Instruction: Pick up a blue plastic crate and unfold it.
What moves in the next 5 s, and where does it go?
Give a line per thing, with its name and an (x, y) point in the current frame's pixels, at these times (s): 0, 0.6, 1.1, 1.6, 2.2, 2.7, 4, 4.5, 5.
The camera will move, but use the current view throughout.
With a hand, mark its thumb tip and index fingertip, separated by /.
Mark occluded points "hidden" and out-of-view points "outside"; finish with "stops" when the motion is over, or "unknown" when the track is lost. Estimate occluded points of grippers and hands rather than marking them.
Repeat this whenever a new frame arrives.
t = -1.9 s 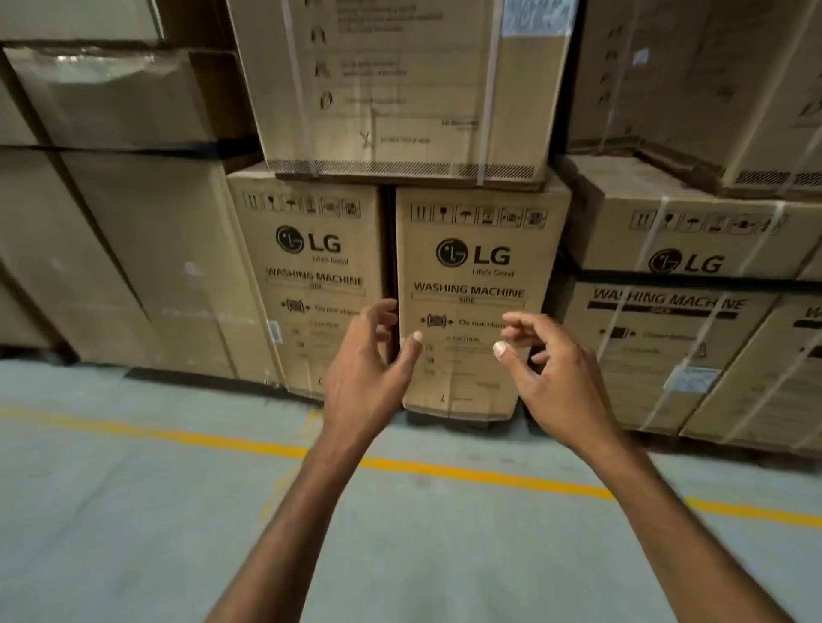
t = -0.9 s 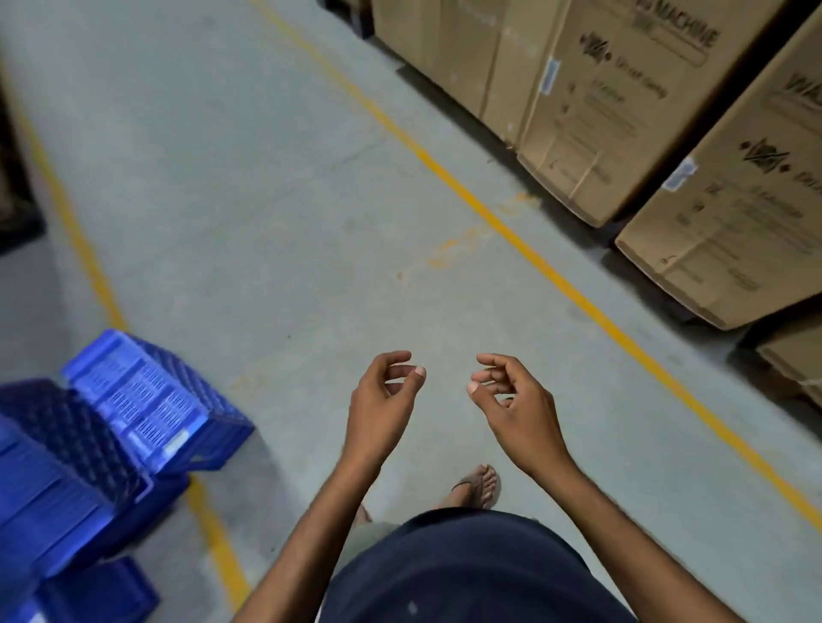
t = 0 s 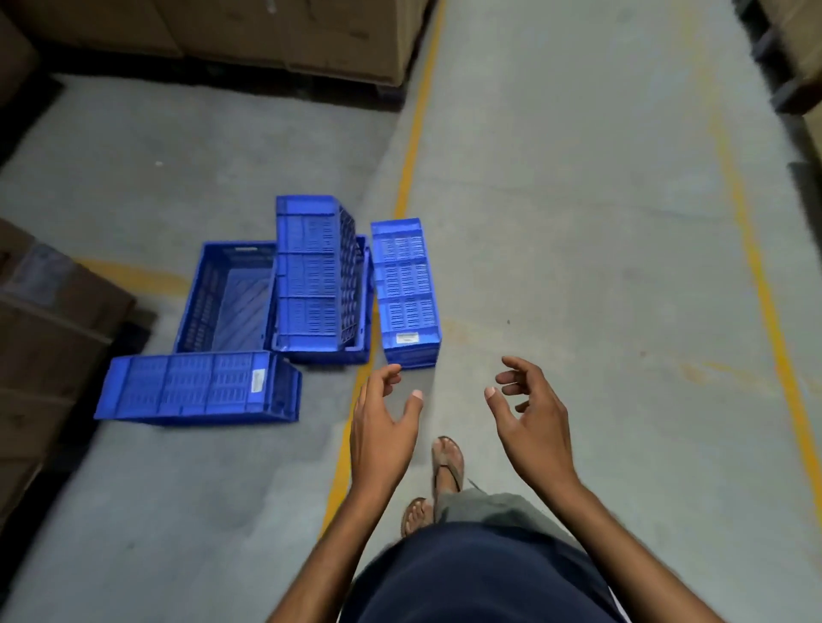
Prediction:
blue plastic crate: (199, 388) (199, 388) (199, 388) (199, 388) (197, 379) (192, 402) (170, 427) (149, 431) (77, 424)
left hand: (411, 388)/(397, 364) (222, 353)/(212, 345) (157, 396)/(153, 391) (202, 433)/(201, 430) (200, 445)/(199, 442) (176, 446)/(173, 443) (25, 444)/(91, 437) (78, 400)/(77, 420) outside
right hand: (484, 385)/(493, 356) (284, 314)/(281, 291) (227, 354)/(228, 335) (229, 410)/(233, 362) (236, 409)/(235, 397) (183, 381)/(182, 371) (160, 455)/(162, 455) (145, 442)/(148, 467) (189, 369)/(180, 373)

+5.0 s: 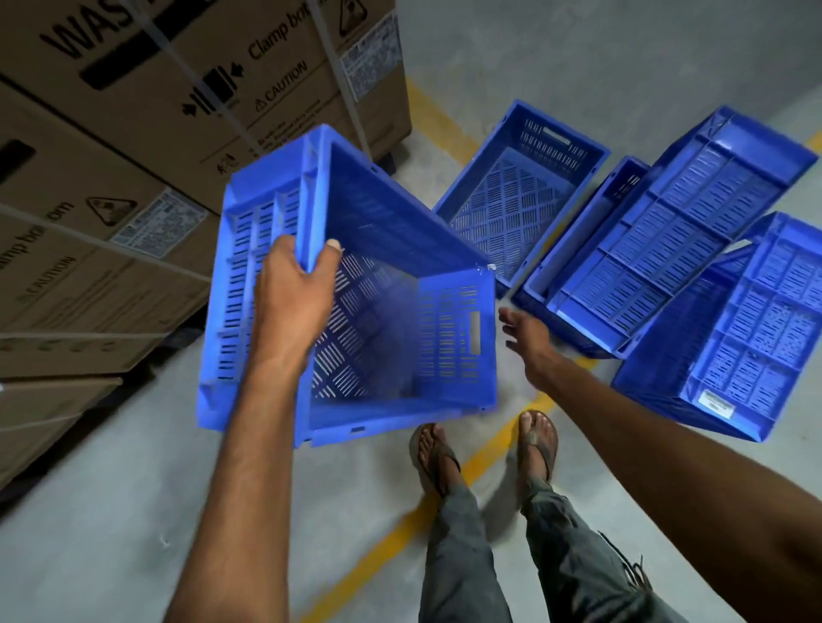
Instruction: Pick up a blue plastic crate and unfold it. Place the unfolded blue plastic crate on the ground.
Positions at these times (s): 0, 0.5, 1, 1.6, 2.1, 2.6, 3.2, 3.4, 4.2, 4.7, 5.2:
blue plastic crate: (360, 295) (390, 295) (429, 321) (590, 422) outside outside outside outside outside outside outside
left hand: (331, 235)/(316, 262) (269, 203)/(262, 239) (231, 210)/(254, 263) (424, 282)/(422, 346) (707, 568)/(634, 570) outside unknown
right hand: (508, 316)/(493, 313) (575, 298)/(541, 328) (662, 297)/(635, 339) outside outside unknown

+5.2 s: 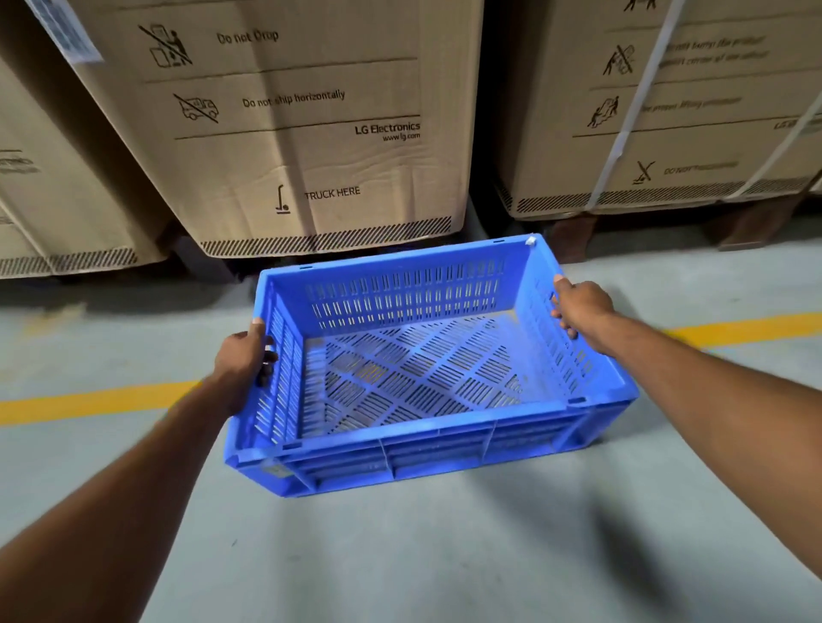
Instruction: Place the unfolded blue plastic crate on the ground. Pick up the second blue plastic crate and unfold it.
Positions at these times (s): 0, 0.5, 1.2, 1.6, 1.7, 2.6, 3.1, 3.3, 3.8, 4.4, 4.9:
blue plastic crate: (421, 367) (423, 354) (406, 361) stops
left hand: (257, 317)/(275, 343) (259, 307)/(273, 334) outside unknown
right hand: (559, 276)/(553, 304) (555, 268)/(551, 299) (792, 299)/(771, 197) unknown

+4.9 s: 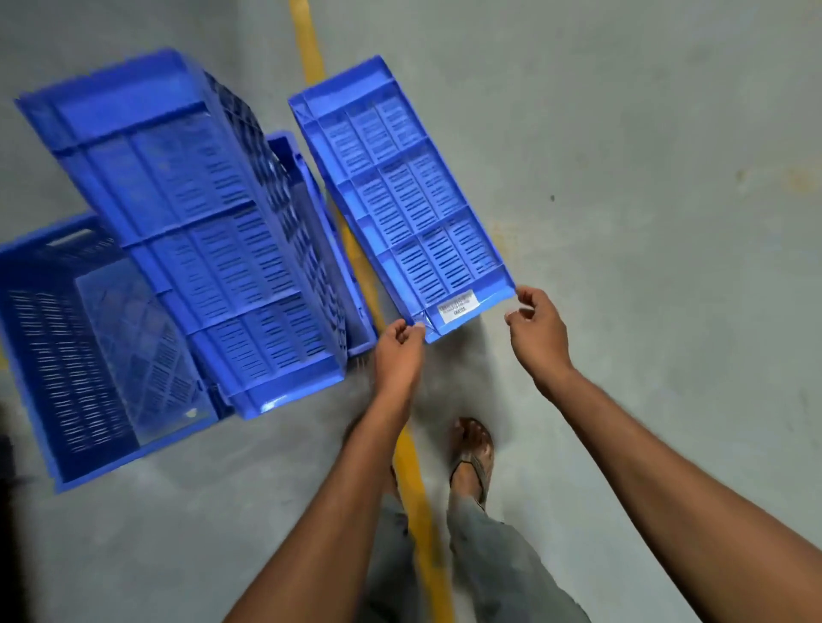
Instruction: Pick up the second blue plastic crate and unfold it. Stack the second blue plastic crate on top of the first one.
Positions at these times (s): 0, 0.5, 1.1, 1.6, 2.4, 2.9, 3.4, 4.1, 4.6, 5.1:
blue plastic crate: (401, 199) (408, 186) (511, 287) (555, 277) (589, 310) outside (670, 351) (691, 365) (662, 382) outside
left hand: (420, 324)/(413, 323) (432, 299)/(430, 314) (543, 150)/(522, 158) (540, 164)/(526, 173) (424, 215)/(437, 242) (430, 286)/(430, 323) (448, 286)/(434, 310) (461, 276)/(449, 350) (488, 225)/(412, 284) outside
right hand: (513, 315)/(514, 289) (539, 306)/(525, 269) (692, 223)/(681, 164) (584, 317)/(573, 274) (757, 276)/(688, 279) unknown

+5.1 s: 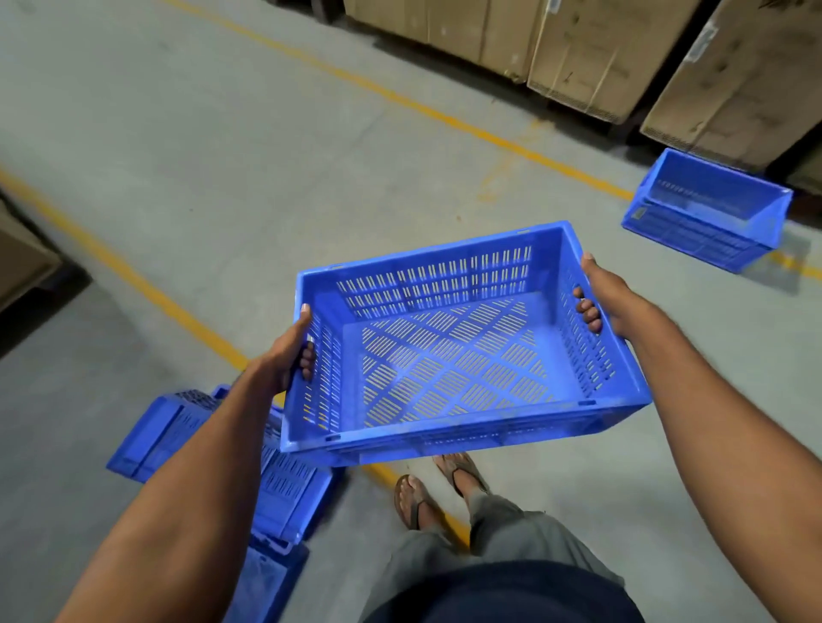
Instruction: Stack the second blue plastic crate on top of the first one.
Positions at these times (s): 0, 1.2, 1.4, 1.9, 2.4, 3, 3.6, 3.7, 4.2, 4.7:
blue plastic crate: (456, 349) (666, 324) (682, 301) (711, 249) (683, 252) (697, 195) (691, 188) (692, 190) (706, 184) (713, 182)
left hand: (309, 304)/(304, 347) (700, 176)/(654, 234) (720, 137)/(676, 195) (739, 78)/(728, 105) (712, 110)/(701, 133) (692, 112)/(683, 130) (689, 117)/(681, 133) (690, 117)/(680, 132) (693, 137)/(671, 139) (712, 176)/(707, 168)
right hand: (587, 253)/(584, 294) outside outside outside outside outside outside outside (808, 188)/outside (756, 194)/(764, 188)

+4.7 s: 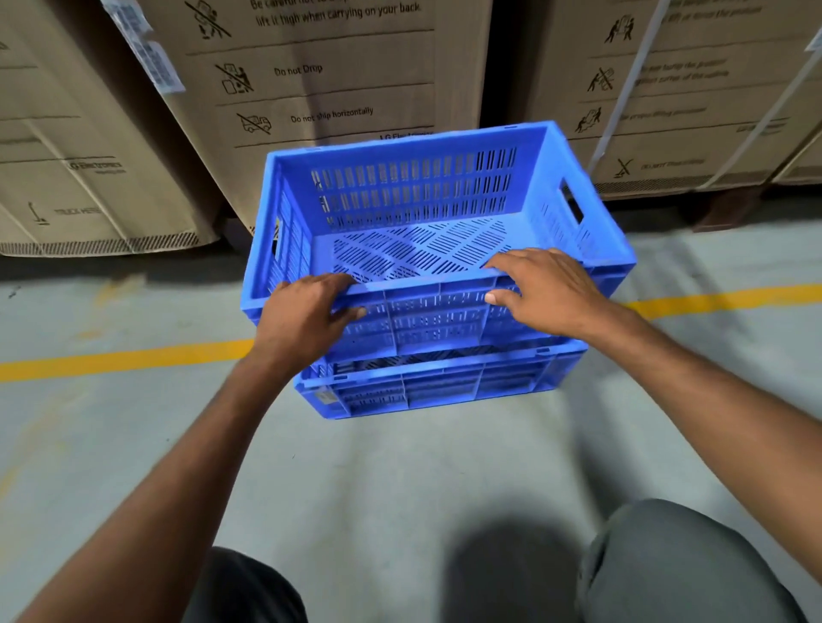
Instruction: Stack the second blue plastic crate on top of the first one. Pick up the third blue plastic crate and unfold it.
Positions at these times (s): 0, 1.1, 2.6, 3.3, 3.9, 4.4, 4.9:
blue plastic crate: (430, 244) (438, 278) (412, 292) (412, 292) hidden hidden hidden
left hand: (369, 305)/(350, 288) (331, 341)/(336, 302) unknown
right hand: (488, 295)/(492, 270) (507, 314)/(499, 271) unknown

